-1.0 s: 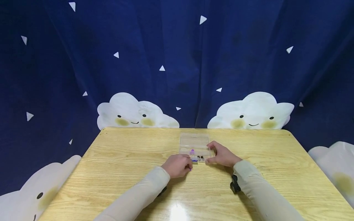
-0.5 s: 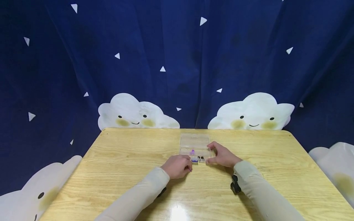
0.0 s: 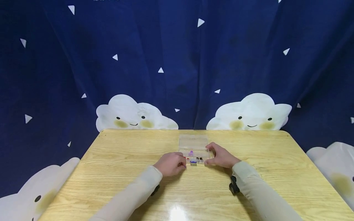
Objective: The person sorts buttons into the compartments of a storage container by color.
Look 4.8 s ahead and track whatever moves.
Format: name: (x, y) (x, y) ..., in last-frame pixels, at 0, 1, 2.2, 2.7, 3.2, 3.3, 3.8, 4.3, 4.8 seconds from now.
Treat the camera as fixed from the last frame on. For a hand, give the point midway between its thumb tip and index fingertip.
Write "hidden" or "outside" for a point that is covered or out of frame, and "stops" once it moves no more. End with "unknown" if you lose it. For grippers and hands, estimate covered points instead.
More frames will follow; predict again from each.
small purple button: hidden (171, 157) (170, 147) (183, 146) (187, 146) (188, 146) (191, 149) stops
left hand: (187, 168) (173, 157) (172, 148) (184, 146) (187, 147) (188, 147) (191, 148) stops

